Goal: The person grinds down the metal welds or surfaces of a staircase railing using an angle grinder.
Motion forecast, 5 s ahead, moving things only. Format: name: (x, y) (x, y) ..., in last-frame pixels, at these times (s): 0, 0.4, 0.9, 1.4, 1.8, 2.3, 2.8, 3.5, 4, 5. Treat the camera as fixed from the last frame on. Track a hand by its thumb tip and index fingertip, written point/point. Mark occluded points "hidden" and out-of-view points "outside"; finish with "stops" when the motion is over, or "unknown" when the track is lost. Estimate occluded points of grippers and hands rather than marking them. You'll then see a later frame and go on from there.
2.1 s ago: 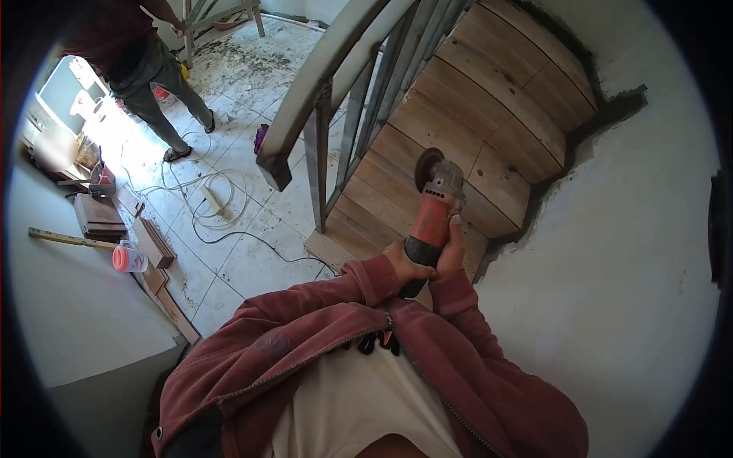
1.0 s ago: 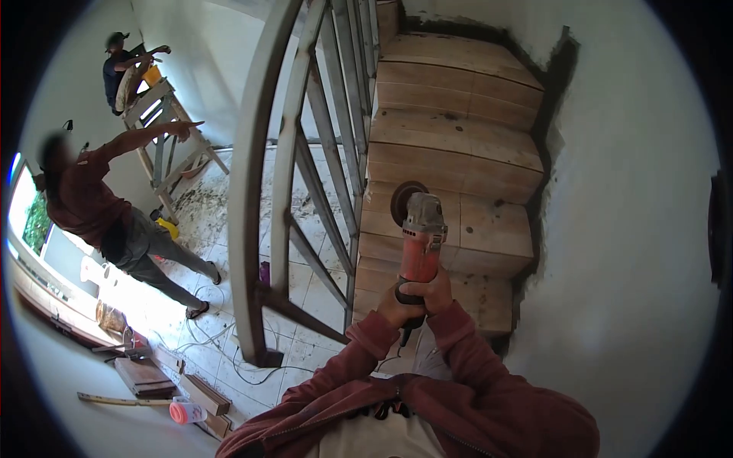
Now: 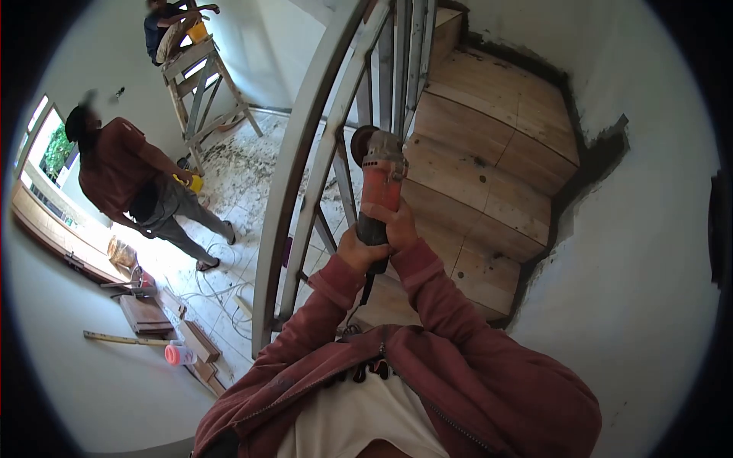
left hand: (389, 248)/(381, 228) (383, 245)/(368, 224) (379, 248)/(363, 224) stops

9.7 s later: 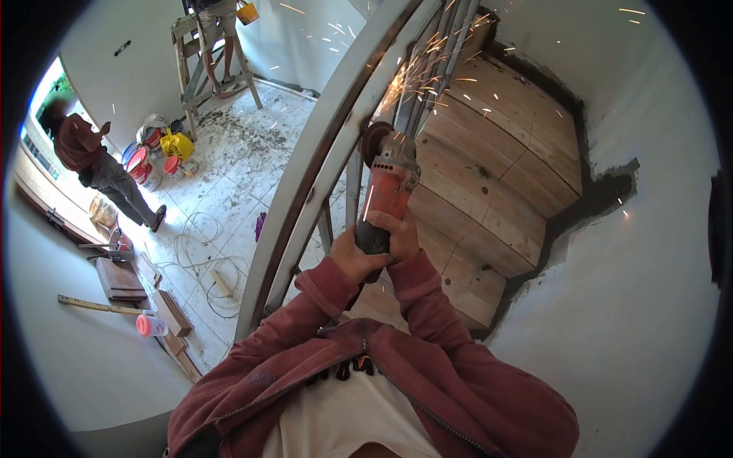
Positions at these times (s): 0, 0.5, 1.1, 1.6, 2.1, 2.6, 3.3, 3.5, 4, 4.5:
red angle grinder: (386, 187) (386, 187) (387, 187) (394, 196) (389, 187) (423, 228) (375, 260) (362, 259) (354, 259) (353, 260)
left hand: (390, 261)/(372, 235) (390, 261)/(372, 235) (389, 260)/(372, 234) (392, 265)/(374, 243) (383, 258)/(371, 233) (416, 289)/(402, 266) (391, 320)/(373, 296) (374, 319)/(358, 296) (361, 319)/(348, 294) (360, 320)/(346, 295)
right hand: (372, 215)/(375, 197) (371, 215)/(374, 197) (375, 213)/(375, 200) (380, 220)/(384, 202) (376, 212)/(379, 194) (412, 250)/(415, 233) (366, 286)/(368, 267) (351, 285)/(355, 265) (339, 284)/(346, 267) (338, 285)/(343, 267)

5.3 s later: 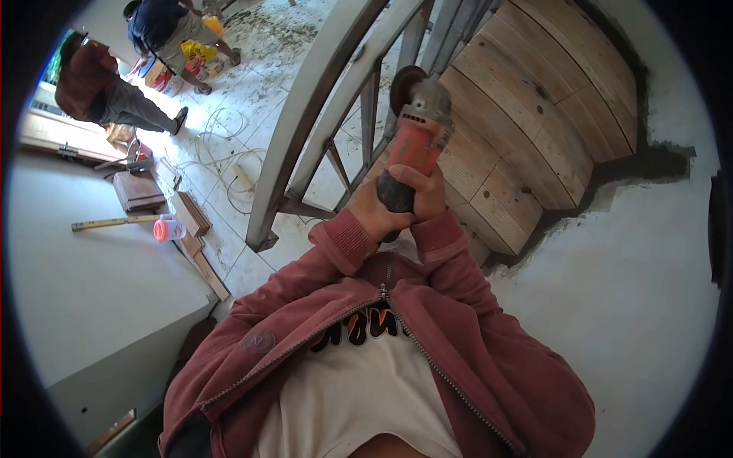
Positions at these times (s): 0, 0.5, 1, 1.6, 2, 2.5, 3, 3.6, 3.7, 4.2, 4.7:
red angle grinder: (413, 142) (439, 142) (457, 150) (486, 145) (495, 138) (489, 127) (527, 25) outside stops
left hand: (409, 217)/(397, 187) (435, 224)/(420, 193) (460, 229)/(447, 196) (486, 219)/(470, 181) (480, 208)/(466, 177) (468, 197)/(459, 161) (513, 94)/(505, 56) (505, 55)/(485, 29) stops
right hand: (395, 167)/(397, 151) (423, 175)/(421, 160) (445, 187)/(444, 165) (467, 177)/(479, 152) (470, 160)/(484, 145) (464, 142)/(478, 132) (505, 35)/(519, 28) (494, 3)/outside stops

